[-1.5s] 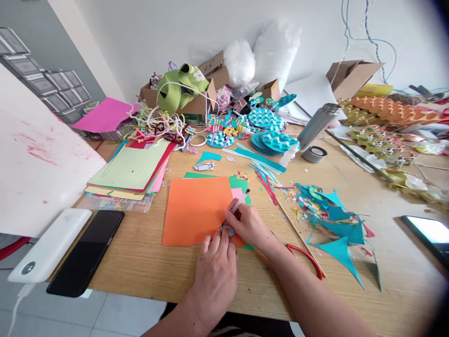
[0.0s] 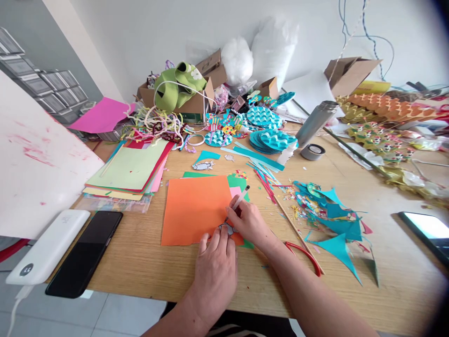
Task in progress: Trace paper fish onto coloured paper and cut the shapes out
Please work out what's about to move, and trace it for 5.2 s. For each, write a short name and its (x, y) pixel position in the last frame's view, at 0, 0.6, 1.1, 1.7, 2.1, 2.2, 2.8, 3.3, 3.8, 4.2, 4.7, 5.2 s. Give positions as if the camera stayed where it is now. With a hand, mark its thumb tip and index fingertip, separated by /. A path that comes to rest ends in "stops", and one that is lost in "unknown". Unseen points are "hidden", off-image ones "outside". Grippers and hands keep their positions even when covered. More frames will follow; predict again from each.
white pen with black ends: (236, 204) (237, 204) (238, 203) (238, 204) (238, 203) (238, 205) (247, 211) (247, 211) (246, 212) (247, 211) stops
left hand: (231, 249)/(232, 241) (229, 249)/(231, 242) (230, 249)/(232, 241) (231, 248)/(232, 242) (231, 247)/(233, 233) (231, 247)/(234, 232) (233, 248)/(233, 234) (233, 247)/(234, 236) (232, 247)/(235, 236) stops
right hand: (229, 209)/(232, 214) (230, 210)/(233, 215) (231, 209)/(234, 214) (232, 210)/(236, 215) (232, 211)/(236, 216) (232, 212)/(235, 217) (235, 215)/(237, 221) (237, 215)/(239, 222) (238, 217)/(240, 224) (239, 217)/(240, 222) (239, 216)/(240, 221) (242, 214)/(243, 220)

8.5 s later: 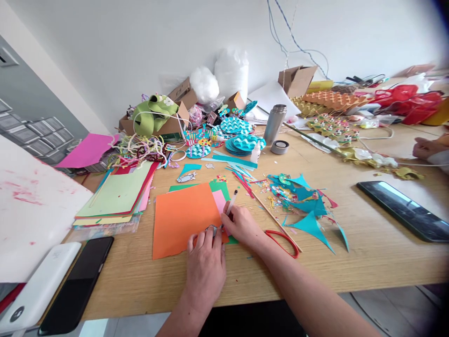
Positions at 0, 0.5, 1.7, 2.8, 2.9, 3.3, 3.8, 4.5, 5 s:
white pen with black ends: (229, 209) (230, 213) (235, 215) (237, 215) (237, 216) (237, 215) (240, 216) (232, 227) (229, 233)
left hand: (220, 243)/(221, 230) (220, 243)/(222, 231) (221, 244)/(223, 232) (221, 244)/(223, 232) (220, 244)/(223, 232) (220, 245)/(223, 232) (221, 244)/(223, 231) (197, 244)/(208, 213) (196, 244)/(208, 217)
right hand: (224, 215)/(225, 219) (224, 219)/(225, 223) (225, 218)/(227, 223) (228, 220)/(230, 224) (228, 220)/(230, 225) (228, 220)/(230, 225) (229, 218)/(231, 223) (220, 232)/(219, 236) (216, 236)/(214, 239)

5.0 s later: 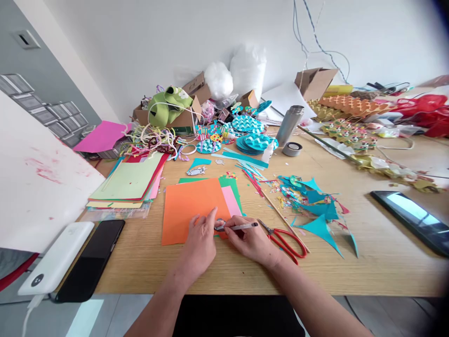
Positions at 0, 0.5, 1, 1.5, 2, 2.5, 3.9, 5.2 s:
white pen with black ends: (239, 227) (238, 228) (238, 229) (238, 229) (239, 227) (241, 222) (242, 216) (242, 216)
left hand: (204, 235)/(218, 211) (206, 235)/(220, 213) (207, 236)/(221, 216) (208, 235)/(222, 217) (208, 236)/(223, 219) (219, 225)/(225, 223) (219, 228)/(225, 226) (220, 227)/(225, 227)
right hand: (227, 229)/(223, 231) (226, 229)/(223, 231) (228, 228)/(227, 233) (229, 229)/(227, 233) (230, 228)/(228, 233) (231, 224)/(231, 232) (233, 219)/(234, 228) (234, 218)/(234, 225)

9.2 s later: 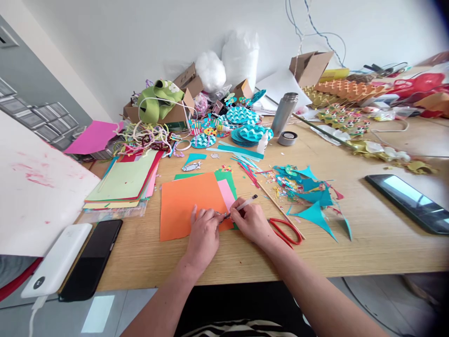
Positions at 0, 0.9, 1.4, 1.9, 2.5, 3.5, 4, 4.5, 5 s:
white pen with black ends: (240, 208) (241, 207) (243, 206) (246, 204) (250, 205) (219, 196) (218, 198) stops
left hand: (214, 224)/(228, 217) (214, 224)/(228, 218) (215, 224)/(228, 219) (215, 224)/(229, 218) (221, 227)/(229, 220) (236, 234)/(226, 221) (234, 234)/(224, 221) (233, 235)/(229, 235) (232, 235)/(228, 230)
right hand: (231, 209)/(231, 215) (232, 209)/(232, 215) (235, 209)/(234, 214) (237, 208)/(237, 214) (236, 204)/(234, 205) (211, 198)/(216, 205) (210, 200)/(214, 207) (210, 202)/(214, 209) (208, 207)/(211, 212)

